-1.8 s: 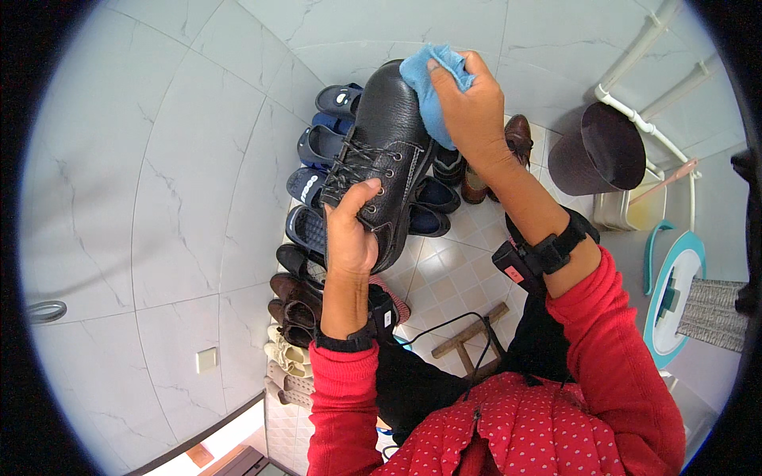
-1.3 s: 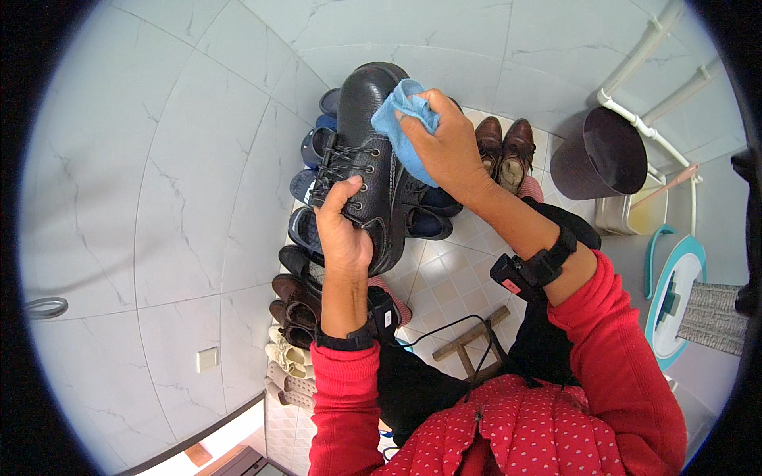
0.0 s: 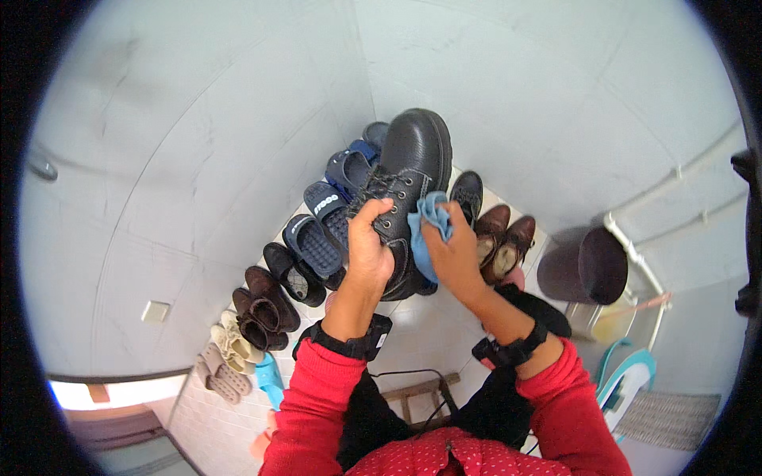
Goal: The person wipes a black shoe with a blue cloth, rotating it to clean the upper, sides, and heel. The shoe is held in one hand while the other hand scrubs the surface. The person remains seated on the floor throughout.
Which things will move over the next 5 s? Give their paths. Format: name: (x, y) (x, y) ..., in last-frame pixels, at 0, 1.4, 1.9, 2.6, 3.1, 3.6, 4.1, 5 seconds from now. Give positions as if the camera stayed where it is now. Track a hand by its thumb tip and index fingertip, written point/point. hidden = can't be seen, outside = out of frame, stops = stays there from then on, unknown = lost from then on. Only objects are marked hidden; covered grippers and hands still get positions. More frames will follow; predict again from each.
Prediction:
blue cloth: (427, 226) (454, 206) (422, 236) (452, 209) (438, 213) (424, 236) (463, 200) (459, 201)
left hand: (386, 201)/(394, 191) (401, 209)/(411, 200) (379, 199)/(390, 192) (400, 208)/(410, 200) (391, 205)/(402, 196) (386, 203)/(396, 195) (403, 210)/(416, 201) (401, 210)/(412, 202)
right hand: (427, 220)/(432, 212) (452, 195)/(458, 192) (420, 233)/(422, 224) (447, 198)/(455, 196) (438, 210)/(443, 201) (422, 231)/(427, 223) (459, 190)/(466, 187) (458, 194)/(462, 190)

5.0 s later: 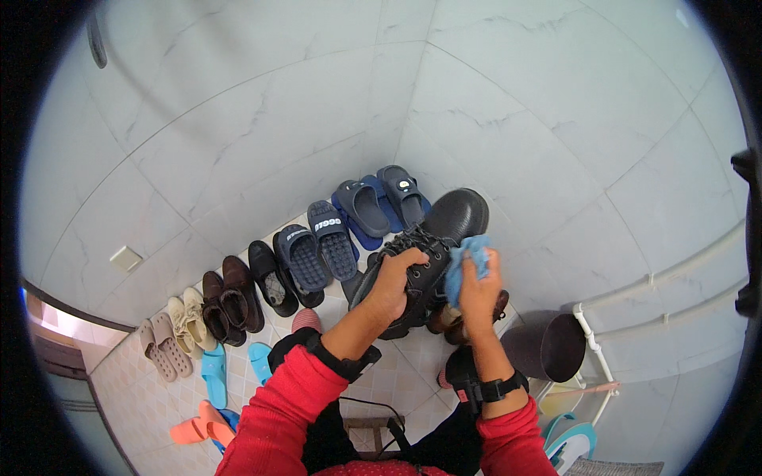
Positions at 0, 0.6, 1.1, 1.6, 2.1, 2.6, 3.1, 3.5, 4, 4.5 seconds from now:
black leather lace-up shoe: (430, 256) (433, 255) (425, 245) (430, 251) (437, 253) (434, 253) (425, 249) (401, 243) (393, 260) (431, 277)
blue cloth: (467, 262) (477, 254) (436, 269) (462, 257) (484, 250) (502, 252) (498, 254) (478, 261) (474, 274) (490, 282)
left hand: (422, 255)/(431, 251) (422, 259)/(431, 255) (412, 253)/(418, 246) (415, 261)/(423, 253) (422, 268)/(426, 250) (425, 282)/(432, 263) (427, 286)/(432, 268) (416, 297)/(421, 271) (413, 311)/(440, 285) (452, 359)/(473, 305)
right hand: (468, 255)/(472, 253) (479, 248)/(485, 246) (436, 273)/(448, 264) (462, 259)/(472, 255) (486, 251)/(496, 246) (503, 247)/(512, 244) (503, 246)/(506, 244) (492, 244)/(485, 249) (499, 246)/(476, 236) (518, 254)/(490, 239)

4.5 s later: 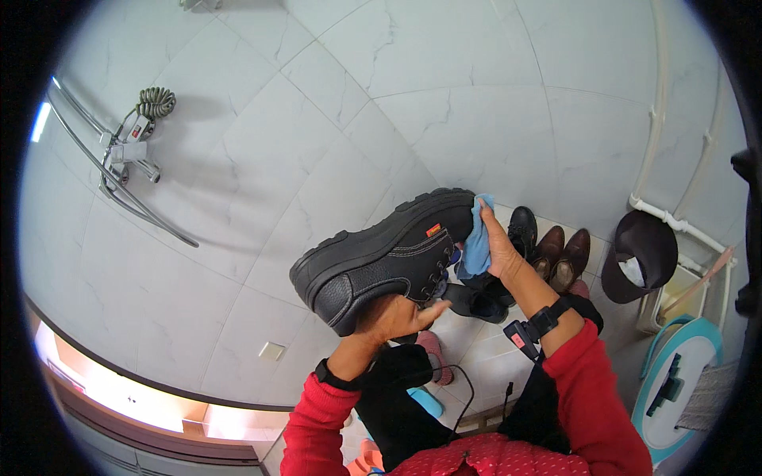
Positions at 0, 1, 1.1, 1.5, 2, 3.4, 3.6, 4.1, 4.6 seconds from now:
black leather lace-up shoe: (383, 257) (410, 244) (412, 249) (416, 258) stops
blue cloth: (477, 236) (488, 219) (491, 214) (481, 214) (438, 227) (437, 234) (450, 226) (444, 231) (446, 224)
left hand: (442, 305)/(434, 260) (437, 254)/(436, 248) (440, 253)/(439, 250) (451, 257)/(456, 254) (458, 258)/(461, 256) (461, 260)/(465, 259) (458, 258)/(462, 257) stops
right hand: (481, 202)/(459, 206) (485, 193)/(496, 191) (488, 194)/(502, 188) (478, 208)/(483, 200) (441, 235)/(432, 220) (436, 245)/(436, 231) (451, 233)/(452, 222) (446, 240)/(443, 228) (448, 230)/(448, 218)

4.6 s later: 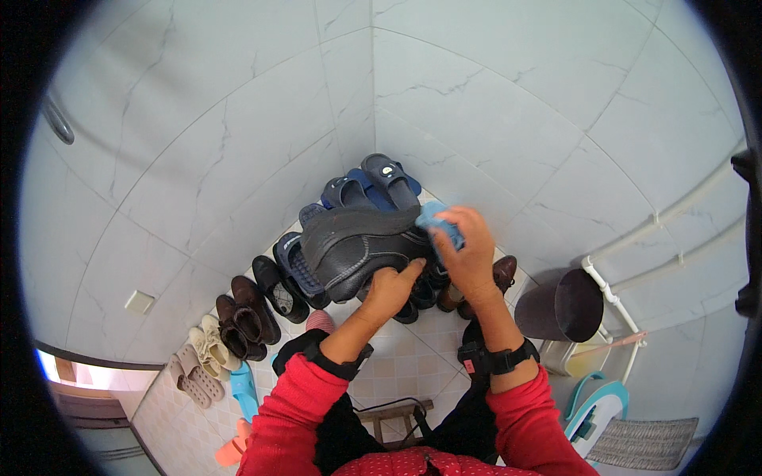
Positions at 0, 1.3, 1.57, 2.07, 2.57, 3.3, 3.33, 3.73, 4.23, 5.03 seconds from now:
black leather lace-up shoe: (370, 246) (364, 237) (363, 233) (362, 231) (364, 229) (368, 231) (369, 231) (373, 227) (375, 229) (351, 231)
blue cloth: (438, 223) (451, 222) (468, 223) (458, 220) (459, 220) (460, 216) (455, 217) (468, 215) (463, 218) (481, 261)
left hand: (421, 265)/(416, 259) (412, 249)/(404, 235) (402, 243)/(394, 230) (400, 243)/(391, 227) (399, 243)/(390, 224) (402, 244)/(394, 226) (401, 243)/(392, 224) (387, 235)/(380, 214) (374, 224)/(383, 215) (380, 236)/(386, 214)
right hand: (437, 231)/(445, 217) (453, 227)/(457, 216) (466, 222)/(472, 213) (454, 224)/(462, 214) (455, 220)/(464, 211) (459, 219)/(466, 210) (453, 221)/(460, 213) (463, 217)/(473, 208) (456, 225)/(465, 212) (491, 253)/(496, 230)

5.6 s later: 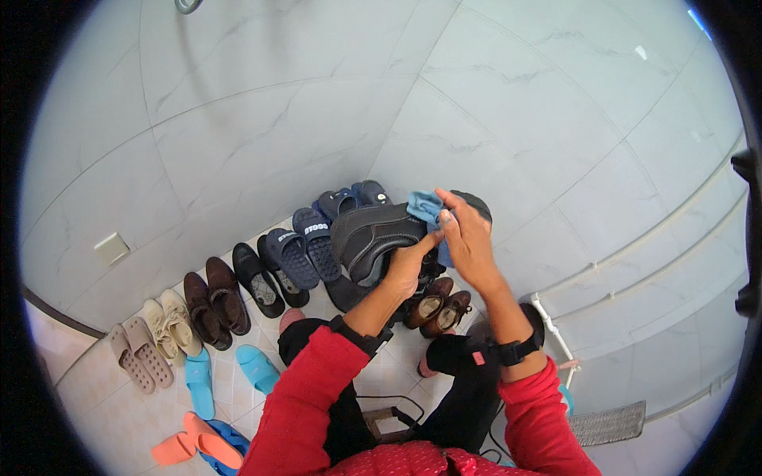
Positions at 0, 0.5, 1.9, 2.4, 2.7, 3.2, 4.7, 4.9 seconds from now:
black leather lace-up shoe: (398, 232) (394, 239) (406, 234) (406, 239) (391, 252) (418, 239) stops
blue cloth: (427, 213) (434, 220) (439, 208) (460, 213) (419, 221) (493, 240) (476, 246) (468, 244)
left hand: (440, 232)/(438, 220) (427, 229)/(424, 218) (426, 235)/(433, 227) (444, 258)/(449, 250) (436, 270)/(423, 236) (448, 258)/(440, 246) (432, 253)/(422, 235) (433, 253)/(423, 234)
right hand: (442, 216)/(443, 193) (633, 434)/(632, 399) (428, 239)/(433, 207) (469, 210)/(469, 197) (415, 229)/(425, 204) (498, 230)/(500, 231) (482, 237)/(485, 236) (473, 236)/(477, 234)

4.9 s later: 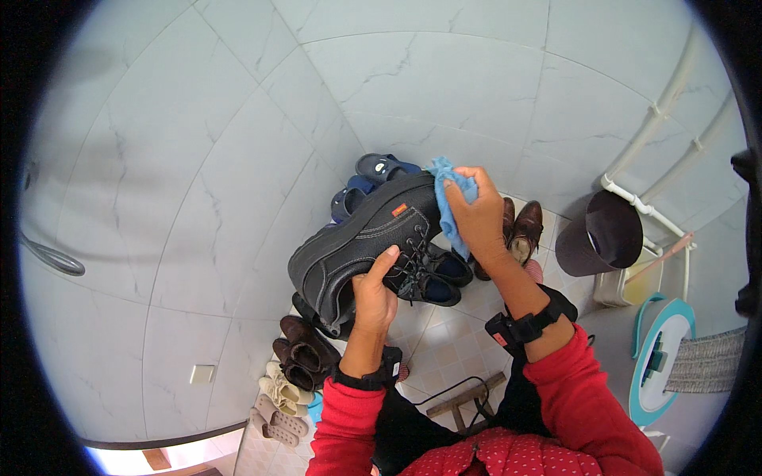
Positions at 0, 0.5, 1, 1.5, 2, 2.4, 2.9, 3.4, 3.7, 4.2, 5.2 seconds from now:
black leather lace-up shoe: (369, 242) (377, 232) (374, 233) (374, 238) (381, 241) (381, 238) (387, 234) (398, 239) (396, 242) (398, 231) (397, 235)
blue cloth: (450, 198) (469, 184) (443, 185) (460, 182) (461, 179) (455, 172) (441, 179) (457, 176) (430, 177) (432, 191) (403, 214)
left hand: (396, 250)/(381, 228) (381, 246)/(383, 223) (388, 252)/(386, 227) (407, 267)/(395, 236) (411, 264)/(399, 234) (394, 255)/(392, 230) (396, 254)/(391, 222) (415, 264)/(407, 235) (415, 260)/(409, 235) (369, 237)/(385, 223) (371, 236)/(381, 226)
right hand: (449, 184)/(457, 175) (467, 170)/(472, 165) (437, 197)/(454, 176) (456, 179)/(470, 165) (451, 179)/(468, 165) (453, 170)/(469, 156) (432, 185)/(451, 166) (442, 171)/(460, 156) (429, 186)/(441, 166) (424, 194)/(441, 175) (405, 226)/(412, 205)

